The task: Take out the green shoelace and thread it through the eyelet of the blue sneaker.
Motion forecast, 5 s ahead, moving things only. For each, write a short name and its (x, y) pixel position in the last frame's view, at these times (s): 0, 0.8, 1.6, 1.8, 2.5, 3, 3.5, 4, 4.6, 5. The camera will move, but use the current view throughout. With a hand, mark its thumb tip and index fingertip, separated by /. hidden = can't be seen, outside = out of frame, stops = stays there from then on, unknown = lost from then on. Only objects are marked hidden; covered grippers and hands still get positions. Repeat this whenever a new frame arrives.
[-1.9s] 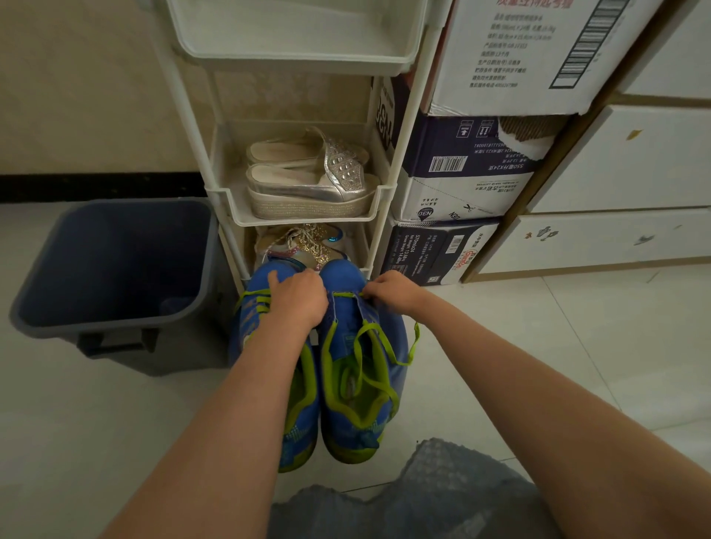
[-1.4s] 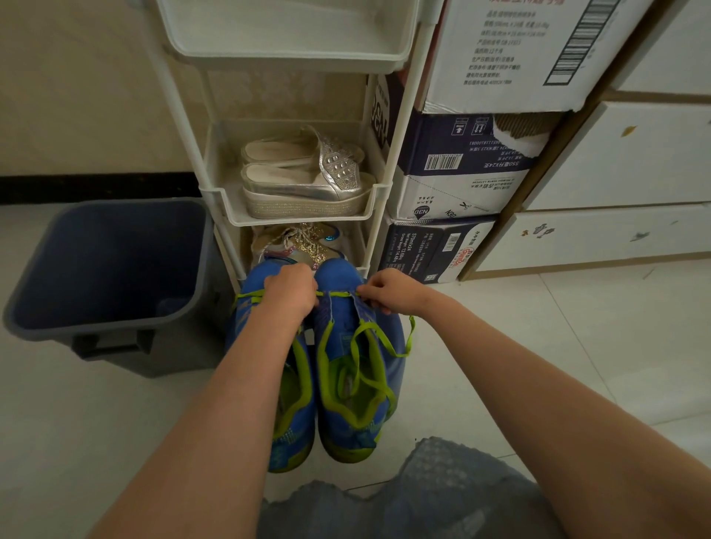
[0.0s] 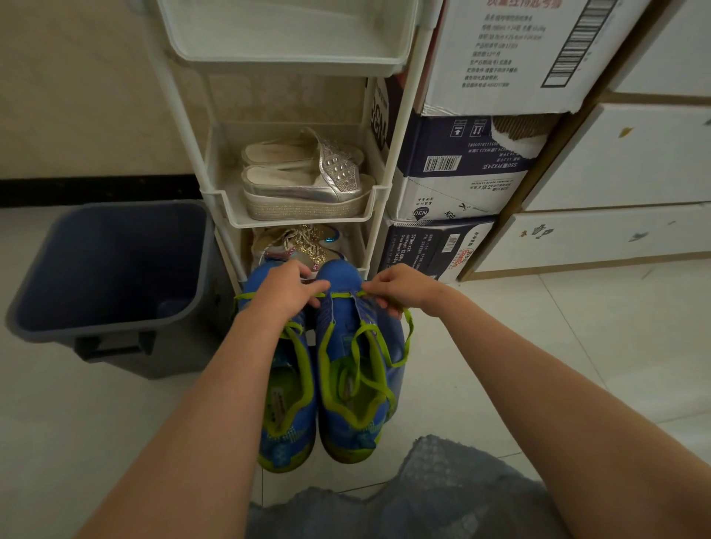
left hand: (324, 279)/(316, 278) (310, 279)/(313, 302) (317, 273)/(307, 293) (309, 257)/(311, 268) (288, 269)/(283, 274) (323, 289)/(313, 297) (314, 274)/(308, 292) (322, 294)/(322, 299) (315, 280)/(315, 305) (324, 288)/(321, 301)

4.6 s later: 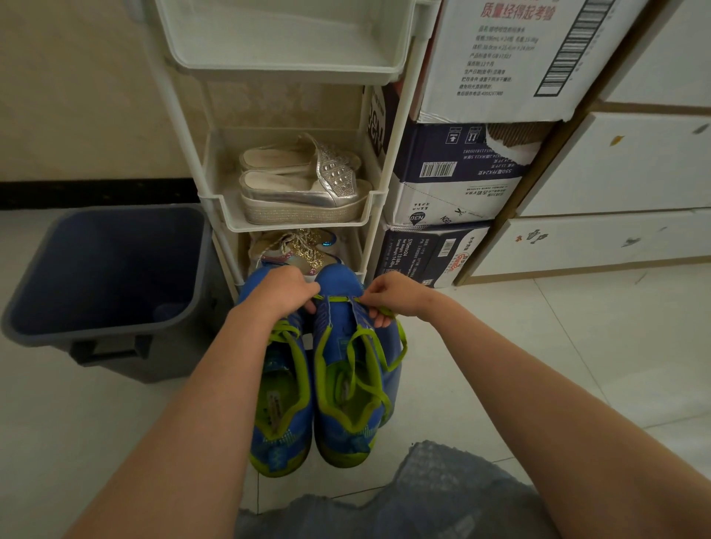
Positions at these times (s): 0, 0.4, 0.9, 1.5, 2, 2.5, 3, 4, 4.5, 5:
green shoelace: (360, 330) (361, 330) (361, 330) (359, 329) (343, 304) (378, 291) (391, 224) (353, 298) (353, 266) (356, 299)
left hand: (312, 284)/(312, 309) (321, 293)/(318, 306) (311, 281)/(311, 305) (311, 278)/(314, 282) (318, 297)/(323, 299) (376, 301)/(353, 272) (330, 244)/(330, 250) (358, 277)/(364, 260) (332, 266)/(336, 260) (349, 260)/(339, 249)
right hand: (361, 297)/(369, 311) (364, 296)/(371, 309) (356, 296)/(367, 308) (355, 276)/(354, 279) (341, 366)/(343, 361) (372, 235)/(365, 239) (467, 206)/(456, 209) (356, 243)/(339, 242) (362, 259)/(363, 268) (344, 257)/(339, 277)

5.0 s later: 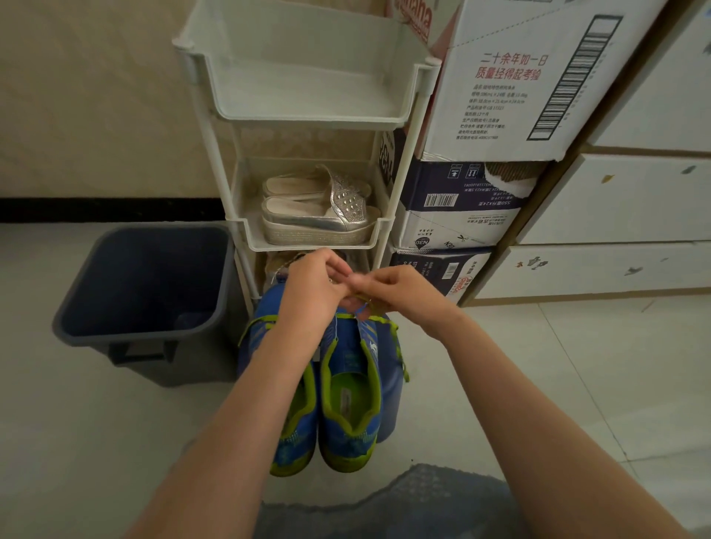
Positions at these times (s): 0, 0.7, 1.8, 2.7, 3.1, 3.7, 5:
green shoelace: (360, 316) (338, 316) (333, 316) (325, 312) (321, 316) (319, 317) (343, 317)
left hand: (355, 281)/(347, 271) (334, 330)/(330, 326) (326, 321)/(334, 321) (303, 304)/(299, 293) (302, 308)/(306, 311) (257, 279)/(249, 248) (318, 309)/(321, 312)
right hand: (350, 279)/(346, 296) (352, 314)/(349, 319) (343, 313)/(343, 316) (318, 308)/(318, 316) (304, 277)/(296, 266) (356, 342)/(369, 348) (356, 328)/(366, 326)

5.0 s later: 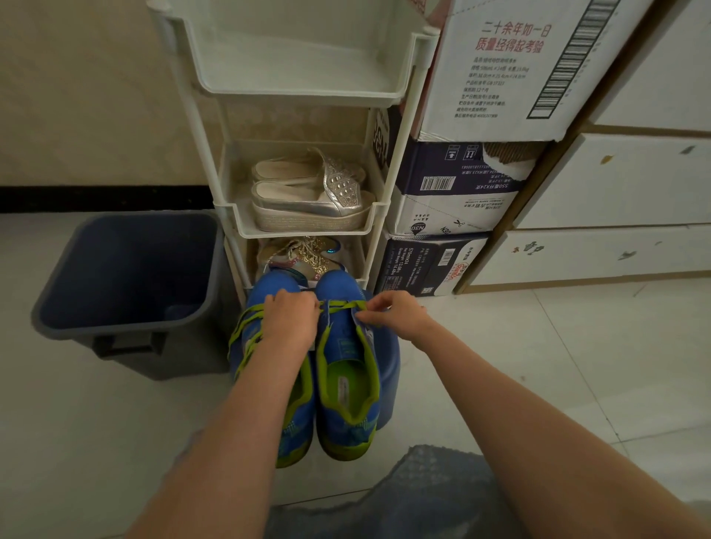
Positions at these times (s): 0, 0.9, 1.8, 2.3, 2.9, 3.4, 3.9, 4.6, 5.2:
left hand: (313, 297)/(316, 299) (293, 292)/(301, 286) (292, 298)/(285, 303) (296, 300)/(287, 305) (309, 299)/(308, 312) (293, 303)/(296, 306) (282, 304)/(275, 305) (310, 301)/(313, 301) (300, 290)/(307, 296)
right hand: (352, 316)/(362, 314) (379, 284)/(365, 265) (371, 296)/(371, 289) (376, 297)/(369, 284) (370, 291)/(359, 282) (363, 291)/(360, 302) (345, 304)/(345, 304) (341, 302)/(339, 299) (337, 303)/(334, 301)

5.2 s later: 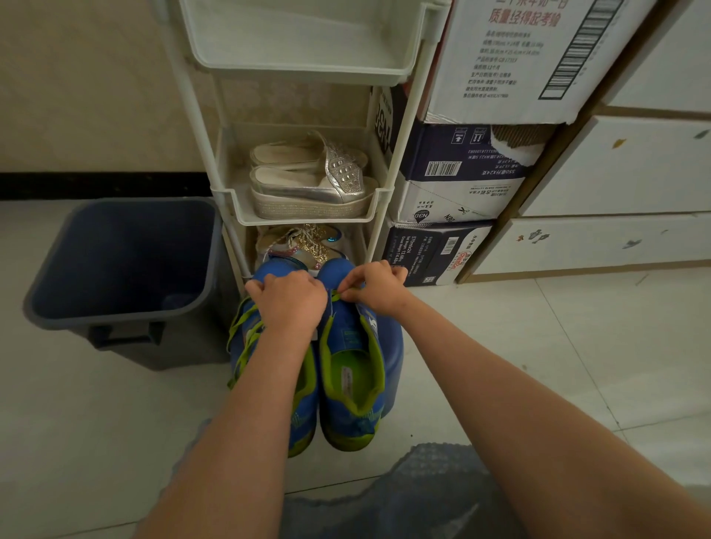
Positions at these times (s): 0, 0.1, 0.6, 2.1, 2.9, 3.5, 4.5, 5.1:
green shoelace: (332, 297) (331, 297) (328, 296) (317, 293) (326, 261) (338, 238) (327, 282) (340, 294)
left hand: (302, 279)/(309, 285) (307, 278)/(306, 296) (303, 292)/(312, 300) (305, 289)/(297, 297) (308, 211)/(323, 226) (309, 250)/(335, 244) (339, 259)/(339, 277) (339, 284)/(344, 288)
right hand: (340, 292)/(336, 291) (340, 292)/(336, 291) (336, 291)/(334, 289) (322, 276)/(316, 270) (318, 223)/(320, 251) (354, 207)/(340, 215) (344, 269)/(334, 261) (353, 269)/(355, 279)

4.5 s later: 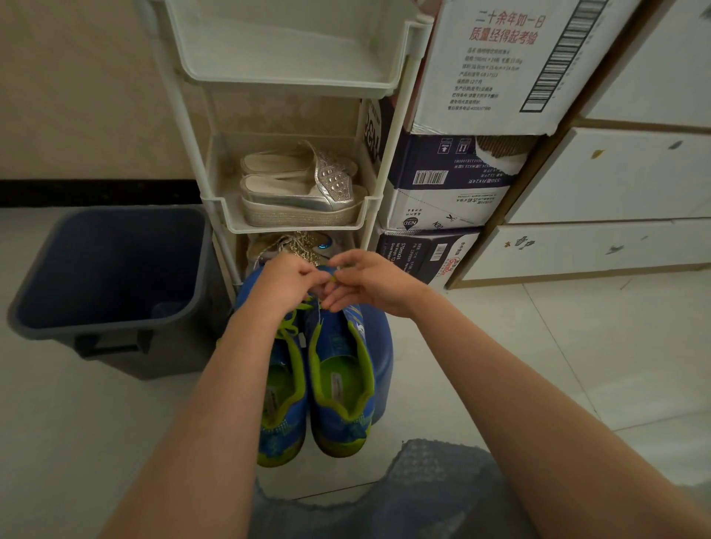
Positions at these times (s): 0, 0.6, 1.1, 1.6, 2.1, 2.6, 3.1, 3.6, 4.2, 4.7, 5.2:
green shoelace: (317, 289) (329, 301) (334, 299) (338, 298) (343, 299) (349, 302) (348, 300) (346, 302) (345, 301) (334, 300) (335, 300)
left hand: (328, 266)/(328, 284) (328, 290)/(333, 294) (330, 299)/(329, 297) (331, 295)/(330, 294) (337, 297)/(338, 298) (276, 278)/(287, 273) (295, 287)/(307, 286) (314, 295)/(321, 295) (307, 292)/(313, 290) (299, 295)/(309, 293) (307, 299)/(319, 287)
right hand: (333, 276)/(323, 268) (342, 276)/(344, 286) (353, 303)/(357, 315) (352, 306)/(355, 314) (345, 304)/(351, 311) (462, 251)/(458, 258) (376, 295)/(381, 302) (365, 290)/(363, 291) (408, 288)/(389, 287) (347, 296)/(354, 306) (354, 306)/(367, 315)

